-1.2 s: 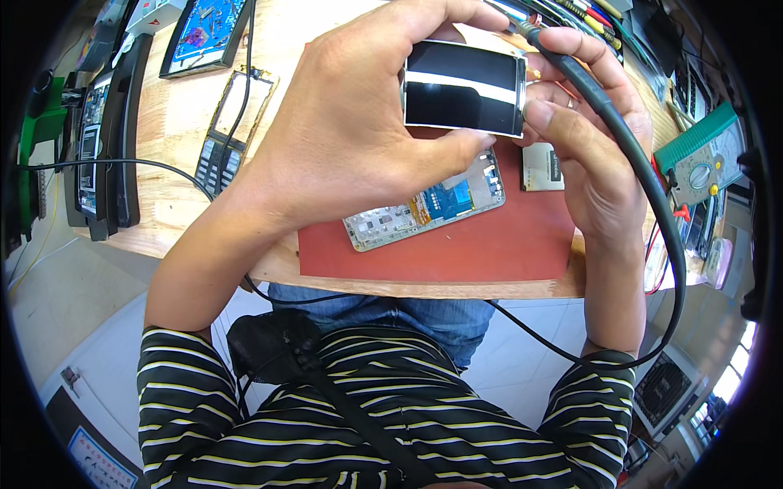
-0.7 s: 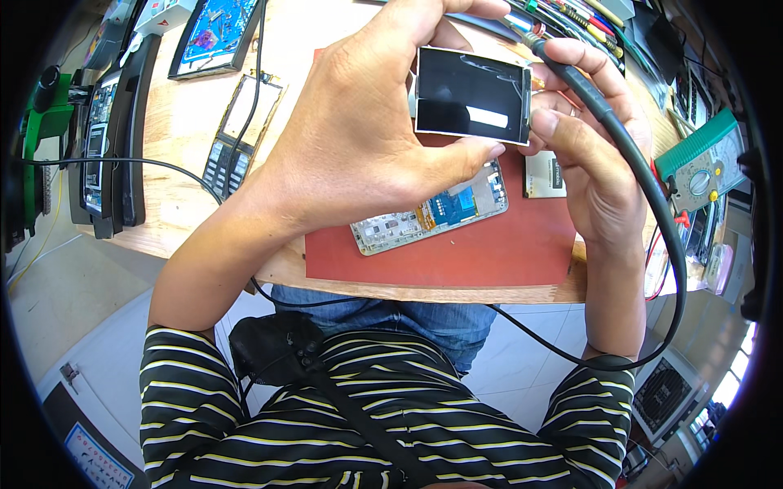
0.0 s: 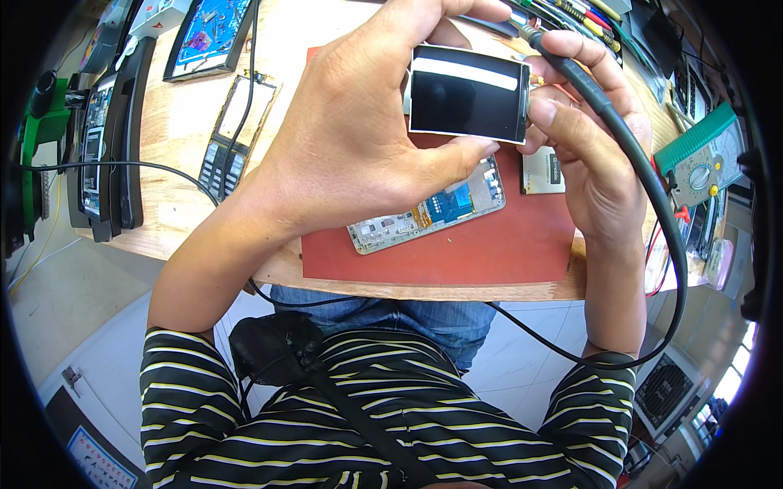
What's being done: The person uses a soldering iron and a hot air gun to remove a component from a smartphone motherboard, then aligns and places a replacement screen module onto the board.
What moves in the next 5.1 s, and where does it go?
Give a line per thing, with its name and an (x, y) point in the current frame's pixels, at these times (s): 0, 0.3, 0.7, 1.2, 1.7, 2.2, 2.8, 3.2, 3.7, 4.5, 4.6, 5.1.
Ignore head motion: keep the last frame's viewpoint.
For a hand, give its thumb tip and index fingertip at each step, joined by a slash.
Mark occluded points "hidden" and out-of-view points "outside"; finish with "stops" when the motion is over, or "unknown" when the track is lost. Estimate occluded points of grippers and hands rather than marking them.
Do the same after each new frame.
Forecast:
black screen module: (469, 94) (469, 96) (469, 95) (468, 91) (468, 93) (469, 71) (456, 89) (390, 134) (319, 189) (363, 212) (366, 212) (372, 216)
soldering iron with black cord: (577, 77) (579, 78) (581, 77) (596, 73) (605, 69) (615, 69) (614, 68) (622, 62) (612, 95) (491, 179) stops
open phone body with blue motherboard: (426, 207) (426, 207) (426, 207) (426, 207) (426, 207) (426, 207) (426, 207) (426, 207) (426, 207) (404, 213) (404, 212) (412, 207)
left hand: (503, 135)/(519, 41) (495, 141)/(514, 48) (482, 142)/(506, 52) (468, 129)/(504, 52) (473, 136)/(515, 57) (435, 12)/(502, 82) outside/(503, 81) outside (345, 214)/(333, 141) (385, 235)/(372, 170) (382, 233)/(372, 168) (376, 234)/(374, 175)
right hand: (544, 102)/(540, 36) (547, 101)/(542, 37) (546, 101)/(542, 37) (563, 93)/(562, 29) (572, 87)/(579, 26) (568, 90)/(583, 26) (577, 89)/(587, 22) (598, 81)/(596, 26) (542, 95)/(571, 30) (436, 201)/(453, 151) (434, 200)/(447, 150) (442, 196)/(453, 153)

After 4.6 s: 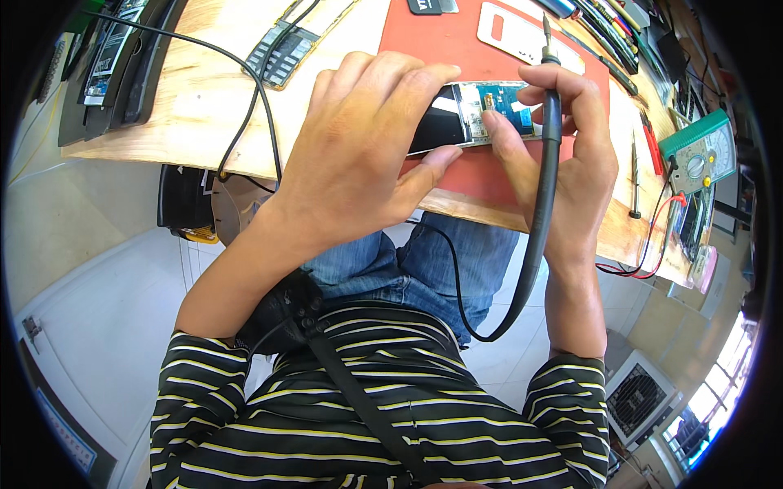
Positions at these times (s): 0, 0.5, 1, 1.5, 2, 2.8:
black screen module: (431, 121) (439, 124) (443, 122) (447, 122) (447, 122) (454, 124)
soldering iron with black cord: (552, 104) (552, 110) (559, 118) (564, 119) (568, 121) (564, 142)
open phone body with blue motherboard: (483, 114) (489, 114) (497, 114) (499, 114) stops
left hand: (436, 152)/(454, 74) (432, 150)/(459, 77) (446, 154)/(478, 83) (451, 152)/(481, 83) stops
right hand: (496, 122)/(523, 73) (503, 121)/(525, 78) (516, 119)/(535, 87) (516, 120)/(540, 87) (525, 121)/(547, 91) (535, 139)/(544, 114)

